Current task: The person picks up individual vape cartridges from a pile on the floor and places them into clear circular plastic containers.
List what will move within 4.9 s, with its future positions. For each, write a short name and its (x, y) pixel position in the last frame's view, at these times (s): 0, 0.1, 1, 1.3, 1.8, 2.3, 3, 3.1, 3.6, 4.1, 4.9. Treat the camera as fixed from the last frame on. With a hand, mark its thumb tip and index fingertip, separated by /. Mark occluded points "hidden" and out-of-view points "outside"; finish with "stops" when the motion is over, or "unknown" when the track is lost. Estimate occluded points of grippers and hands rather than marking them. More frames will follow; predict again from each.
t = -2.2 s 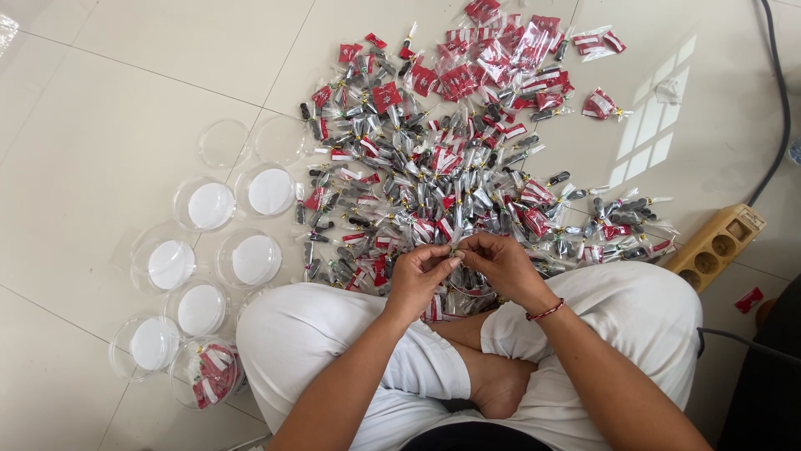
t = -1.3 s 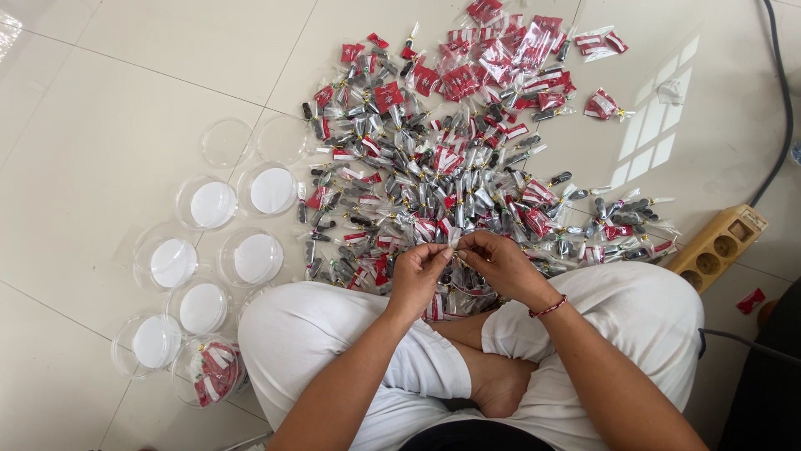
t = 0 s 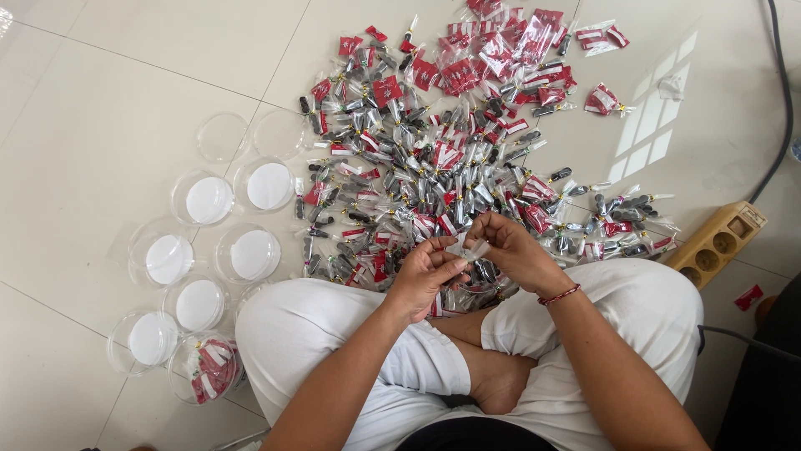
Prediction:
dark cartridge in tied clear wrapper: (466, 252) (471, 256) (457, 253) (454, 253) (450, 250) (451, 243) (451, 247) stops
left hand: (463, 261)/(458, 244) (469, 268)/(465, 253) (460, 266)/(462, 263) (455, 263)/(458, 259) (445, 247)/(448, 244) (443, 236)/(443, 234) (447, 242)/(447, 241) (448, 243)/(449, 241) (459, 247)/(460, 241) (453, 247)/(453, 240) (452, 246)/(451, 243)
right hand: (465, 241)/(469, 235) (467, 245)/(475, 237) (457, 258)/(458, 256) (457, 257)/(460, 258) (457, 253)/(457, 254) (452, 241)/(453, 251) (452, 248)/(455, 250) (454, 248)/(456, 250) (458, 248)/(460, 251) stops

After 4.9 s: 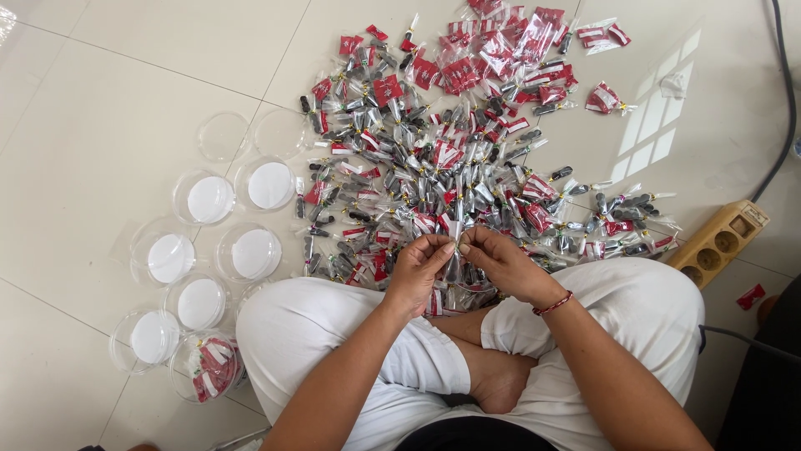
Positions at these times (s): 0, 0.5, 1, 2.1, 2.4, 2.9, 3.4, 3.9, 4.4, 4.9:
dark cartridge in tied clear wrapper: (457, 244) (457, 244) (460, 248) (451, 250) (459, 245) (483, 253) (481, 258) (489, 263) stops
left hand: (452, 244)/(451, 242) (454, 248)/(454, 247) (459, 251)/(459, 244) (452, 243)/(450, 241) (461, 243)/(442, 231) (477, 304)/(477, 263) (475, 304)/(479, 268) (402, 218)/(398, 190) (392, 212)/(393, 195) (393, 214)/(394, 197)
right hand: (462, 243)/(462, 252) (465, 249)/(465, 255) (457, 250)/(467, 241) (450, 261)/(449, 261) (466, 250)/(464, 249) (501, 253)/(502, 251) (496, 250)/(492, 249) (517, 204)/(511, 203) (487, 211)/(495, 207) (525, 185)/(528, 169)

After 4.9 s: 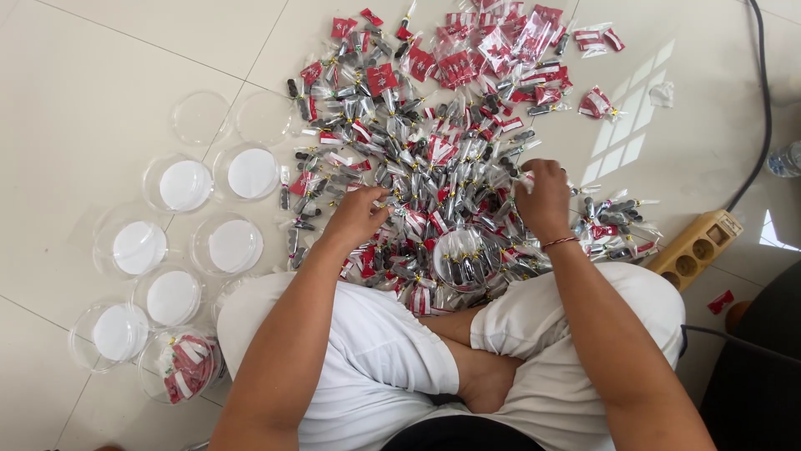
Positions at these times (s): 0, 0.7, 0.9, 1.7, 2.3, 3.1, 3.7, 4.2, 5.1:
dark cartridge in tied clear wrapper: hidden (460, 206) (469, 198) (451, 264) (456, 248) (454, 248) (444, 249) (443, 258) (448, 253)
left hand: (387, 210)/(388, 192) (400, 220)/(405, 203) (405, 219)/(407, 203) (458, 255)/(447, 250) (454, 256)/(452, 239) (461, 259)/(449, 236) (449, 249)/(441, 238) (445, 258)/(447, 244) (446, 253)/(444, 244)
right hand: (520, 186)/(524, 170) (457, 216)/(457, 216) (472, 201)/(471, 197) (460, 260)/(456, 270) (464, 242)/(462, 252) (460, 242)/(453, 254) (452, 250)/(451, 248) (447, 256)/(448, 257) (452, 248)/(451, 260)

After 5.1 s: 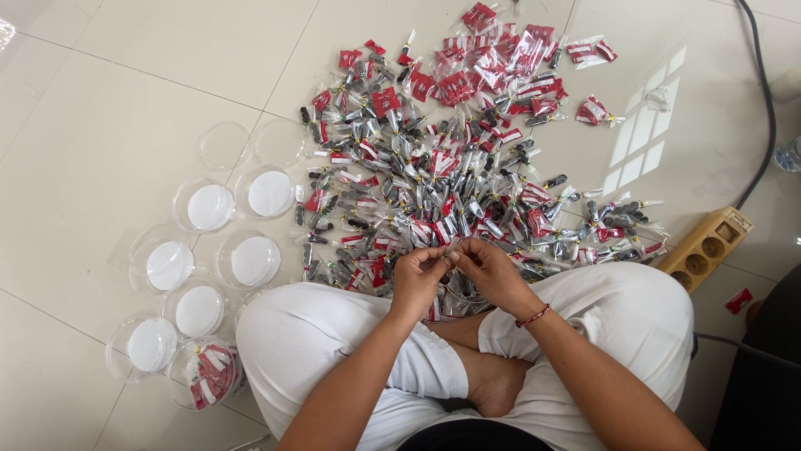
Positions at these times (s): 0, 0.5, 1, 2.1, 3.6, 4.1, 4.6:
left hand: (450, 257)/(447, 249) (452, 253)/(452, 250) (453, 252)/(445, 237) (450, 253)/(447, 257) (453, 254)/(450, 255) (453, 254)/(452, 257) (435, 244)/(434, 249)
right hand: (453, 251)/(454, 263) (454, 254)/(457, 262) (452, 252)/(448, 254) (458, 251)/(461, 259) (457, 251)/(459, 261) (456, 253)/(455, 262) (446, 263)/(440, 246)

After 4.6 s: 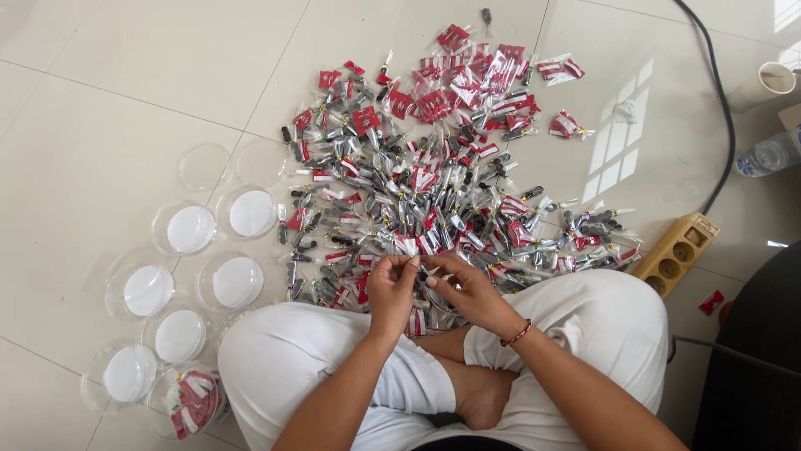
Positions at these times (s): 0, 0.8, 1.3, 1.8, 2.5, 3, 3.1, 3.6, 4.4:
clear round plastic container: (439, 289) (439, 289) (439, 289) (439, 289) (440, 285) (441, 283) (444, 282) (441, 277) (262, 247)
dark cartridge in tied clear wrapper: (421, 271) (436, 269) (440, 270) (443, 283) (447, 282) (447, 281) hidden hidden hidden
left hand: (417, 259)/(416, 264) (434, 269)/(428, 266) (439, 272)/(433, 272) (442, 282)/(441, 272) (466, 328)/(456, 289) (462, 324)/(459, 289) (458, 308)/(456, 282) (371, 242)/(366, 230) (307, 236)/(317, 233)
right hand: (427, 277)/(421, 260) (444, 269)/(437, 274) (437, 278)/(442, 276) (480, 272)/(481, 260) (476, 277)/(474, 267) (472, 285)/(476, 274) (487, 268)/(489, 265) (481, 261)/(475, 255) (412, 280)/(409, 279)

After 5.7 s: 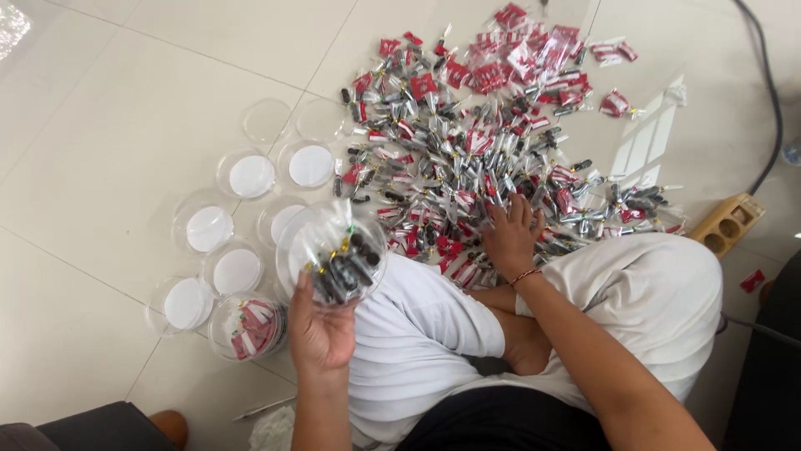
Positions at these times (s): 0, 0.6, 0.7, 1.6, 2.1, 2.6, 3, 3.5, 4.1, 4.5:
clear round plastic container: (332, 254) (328, 265) (339, 268) (369, 265) (466, 288) (481, 302) (479, 292) (482, 306) stops
dark cartridge in tied clear wrapper: hidden hidden hidden (463, 216) (570, 273) (492, 296) (484, 300) (500, 299) stops
left hand: (304, 280)/(314, 266) (315, 296)/(316, 271) (320, 298)/(329, 272) (357, 300)/(355, 258) (452, 307)/(467, 275) (445, 293)/(482, 280) (447, 296)/(473, 291) (452, 295)/(477, 294) (457, 295)/(480, 290) (453, 292)/(479, 287)
right hand: (487, 228)/(490, 209) (456, 245)/(458, 250) (484, 242)/(482, 242) (462, 219)/(464, 227) (573, 269)/(565, 264) (491, 321)/(495, 300) (460, 329)/(456, 322) (506, 280)/(503, 270) (500, 287)/(496, 278) (510, 286)/(503, 278)

